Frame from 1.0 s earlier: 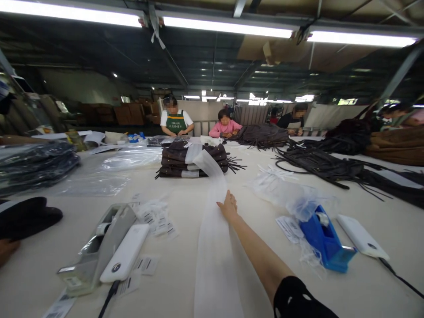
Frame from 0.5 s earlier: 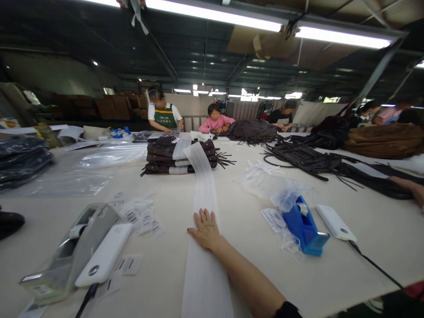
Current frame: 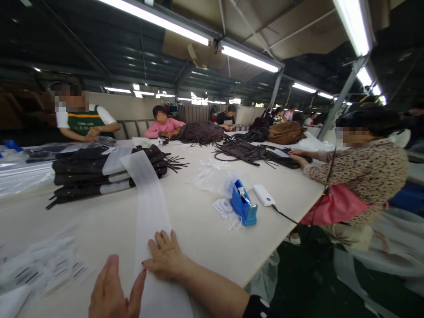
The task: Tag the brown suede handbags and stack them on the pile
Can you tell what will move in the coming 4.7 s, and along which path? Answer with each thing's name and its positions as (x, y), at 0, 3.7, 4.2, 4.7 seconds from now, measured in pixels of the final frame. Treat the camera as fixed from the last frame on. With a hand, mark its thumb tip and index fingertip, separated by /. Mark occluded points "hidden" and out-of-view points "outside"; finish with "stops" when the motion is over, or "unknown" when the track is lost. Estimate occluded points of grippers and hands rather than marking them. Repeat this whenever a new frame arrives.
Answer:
white foam wrapping strip: (156, 231) (148, 184) (149, 199) (151, 218)
dark brown suede handbag: (241, 151) (234, 147) (222, 132) (186, 87)
right hand: (142, 257)/(149, 236) (243, 152)/(244, 153) unknown

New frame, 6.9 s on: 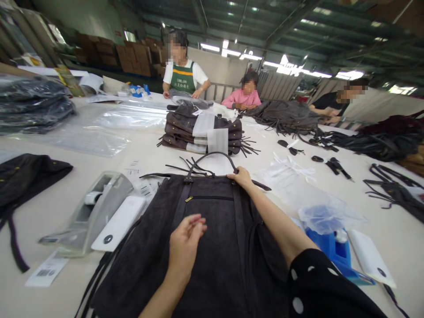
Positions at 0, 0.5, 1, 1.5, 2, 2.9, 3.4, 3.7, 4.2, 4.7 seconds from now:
dark brown suede handbag: (205, 246) (212, 252) (211, 255) (209, 268) (212, 280) (208, 251) (203, 244) (204, 242) (201, 237) (199, 232)
left hand: (200, 222)/(201, 217) (205, 176)/(198, 172) (202, 211)/(206, 208) (190, 242)/(206, 231) (196, 263)/(212, 244) (204, 202)/(206, 198) (203, 172)/(197, 174) (208, 187)/(204, 186) (211, 189)/(209, 190) (227, 195)/(230, 191)
right hand: (228, 175)/(234, 173) (228, 186)/(233, 186) (239, 193)/(239, 192) (229, 230)/(220, 222) (243, 236)/(236, 230) (239, 202)/(227, 191) (234, 187)/(234, 192) (237, 178)/(239, 175) (202, 179)/(202, 179) (191, 172)/(195, 167)

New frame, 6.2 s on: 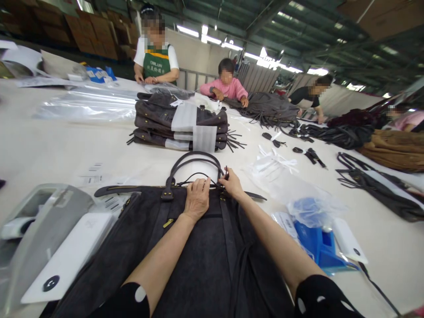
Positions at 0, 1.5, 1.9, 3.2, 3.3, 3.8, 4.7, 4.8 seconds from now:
white foam wrapping strip: (203, 159) (206, 165) (209, 157) (187, 253) (203, 276) (205, 312) (214, 307) (216, 305)
dark brown suede handbag: (195, 252) (200, 241) (197, 244) (188, 290) (186, 296) outside (200, 286) (201, 285)
left hand: (208, 193)/(209, 178) (215, 186)/(211, 187) (216, 188)/(213, 189) unknown
right hand: (220, 180)/(223, 169) (213, 170)/(215, 167) (205, 162)/(207, 163) (217, 278)/(211, 274) (219, 288)/(207, 283) outside outside outside

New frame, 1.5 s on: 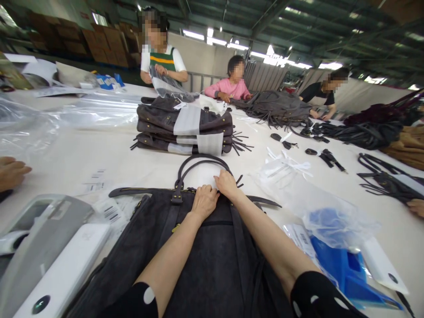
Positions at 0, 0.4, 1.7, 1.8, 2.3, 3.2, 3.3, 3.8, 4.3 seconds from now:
white foam wrapping strip: (209, 172) (212, 164) (182, 287) (201, 315) outside outside outside (203, 230) (150, 227)
dark brown suede handbag: (202, 256) (199, 260) outside outside outside outside outside (200, 277) (204, 288)
right hand: (218, 176)/(220, 173) (208, 168)/(210, 169) (219, 313)/(212, 306) outside/(208, 316) outside outside outside outside/(234, 296) outside/(230, 295)

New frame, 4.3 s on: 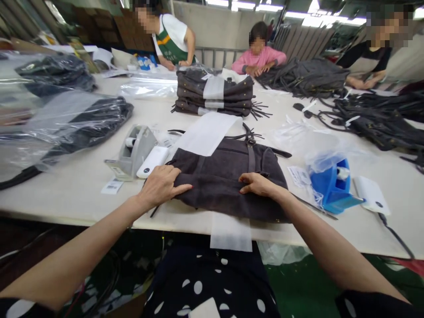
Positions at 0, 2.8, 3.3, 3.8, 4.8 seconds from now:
dark brown suede handbag: (224, 179) (226, 171) stops

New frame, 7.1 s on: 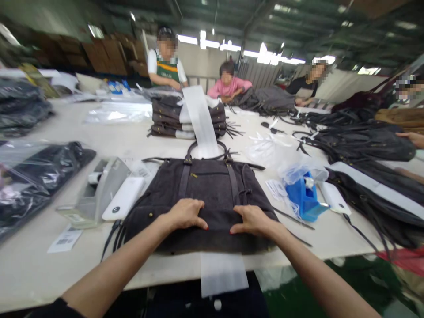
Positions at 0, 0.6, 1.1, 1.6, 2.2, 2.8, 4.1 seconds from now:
right hand: (231, 234)/(235, 218) (226, 203)/(223, 183) (226, 187)/(223, 179) (223, 195)/(222, 191) (217, 184)/(210, 183) (219, 184)/(218, 187) (230, 230)/(229, 216)

